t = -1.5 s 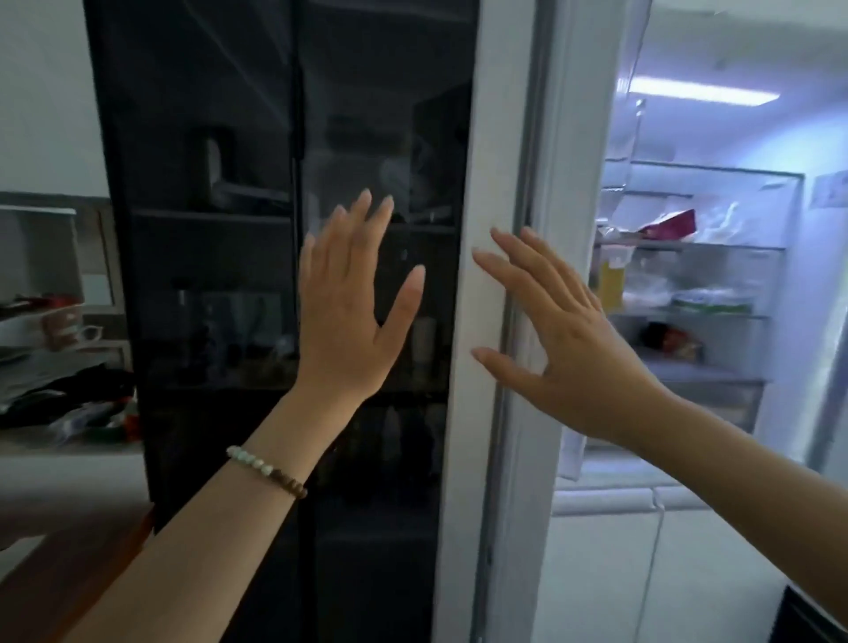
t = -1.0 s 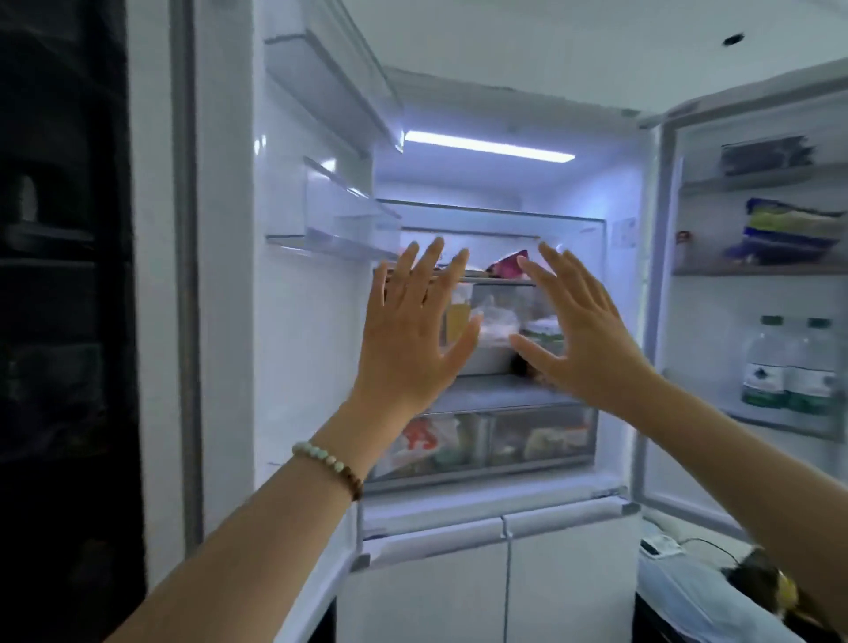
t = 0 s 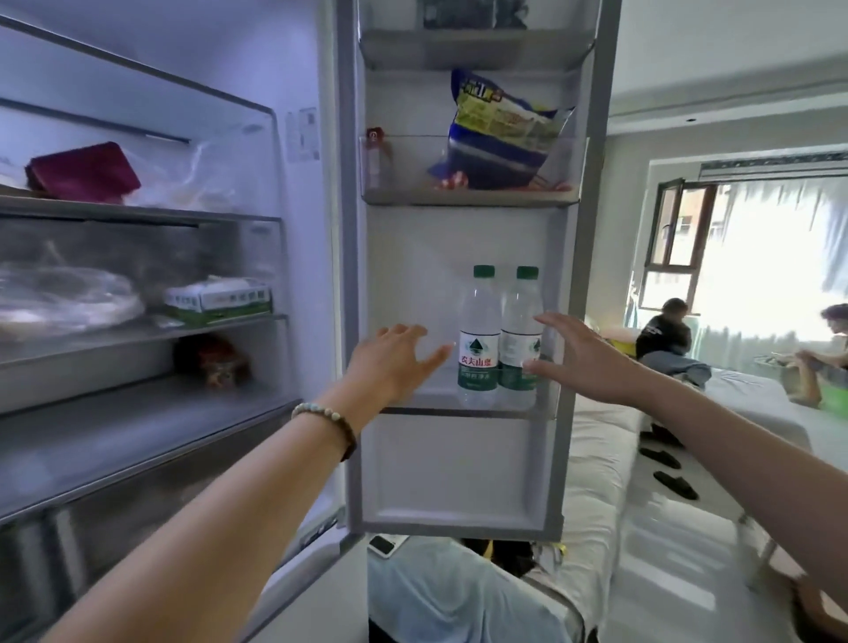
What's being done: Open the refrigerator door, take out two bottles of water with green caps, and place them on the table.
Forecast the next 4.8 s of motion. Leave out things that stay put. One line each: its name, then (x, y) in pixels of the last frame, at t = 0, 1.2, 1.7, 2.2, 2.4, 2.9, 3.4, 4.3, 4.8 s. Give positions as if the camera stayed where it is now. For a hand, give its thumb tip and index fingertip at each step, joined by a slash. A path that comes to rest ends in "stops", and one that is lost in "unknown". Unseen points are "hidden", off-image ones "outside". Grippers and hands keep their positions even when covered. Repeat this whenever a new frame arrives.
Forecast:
green-capped water bottle: (480, 337) (470, 288) (321, 396) hidden hidden hidden hidden hidden hidden
green-capped water bottle: (521, 337) (511, 295) (386, 347) hidden hidden hidden hidden hidden hidden
left hand: (450, 343)/(426, 324) (485, 282)/(460, 261) (307, 362)/(239, 326) unknown
right hand: (521, 363)/(531, 313) (501, 299)/(506, 269) (404, 339)/(375, 307) unknown

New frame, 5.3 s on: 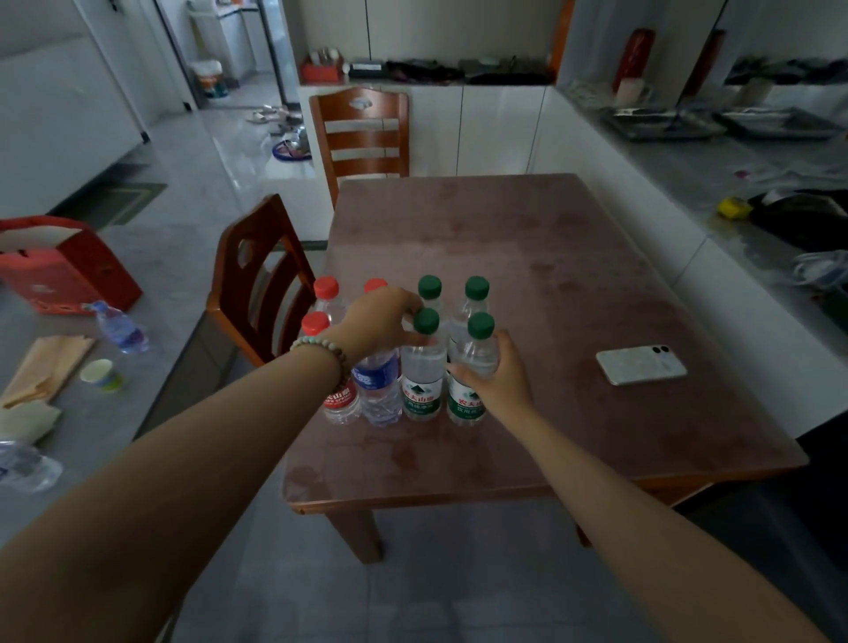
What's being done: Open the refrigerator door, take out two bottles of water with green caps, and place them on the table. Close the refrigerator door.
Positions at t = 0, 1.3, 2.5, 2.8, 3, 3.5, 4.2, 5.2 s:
right hand: (444, 364)/(475, 333) (461, 343)/(479, 321) unknown

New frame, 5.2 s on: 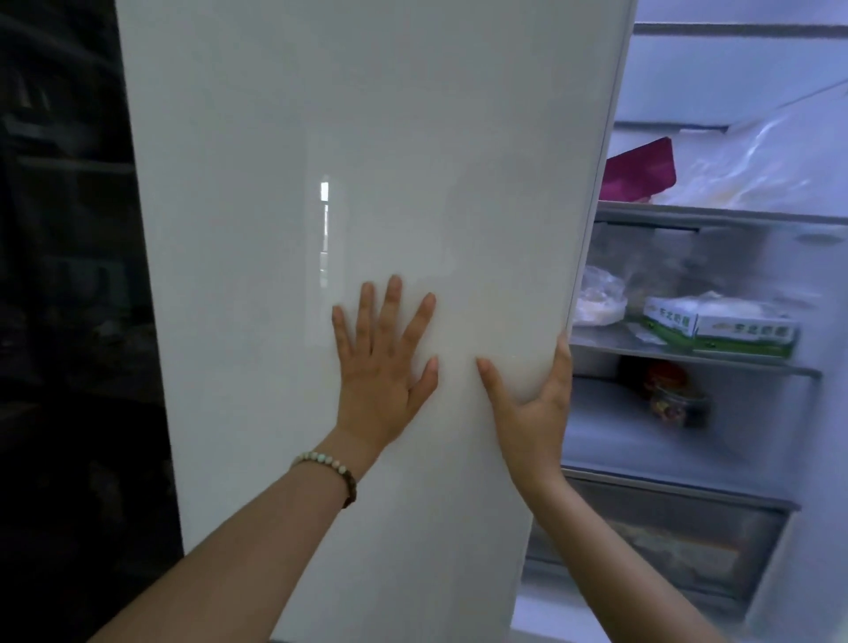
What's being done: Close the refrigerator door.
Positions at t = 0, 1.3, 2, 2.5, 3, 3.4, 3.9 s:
white left refrigerator door: (364, 318) (425, 278) stops
white right refrigerator door: outside outside hidden outside outside (833, 337) (762, 298)

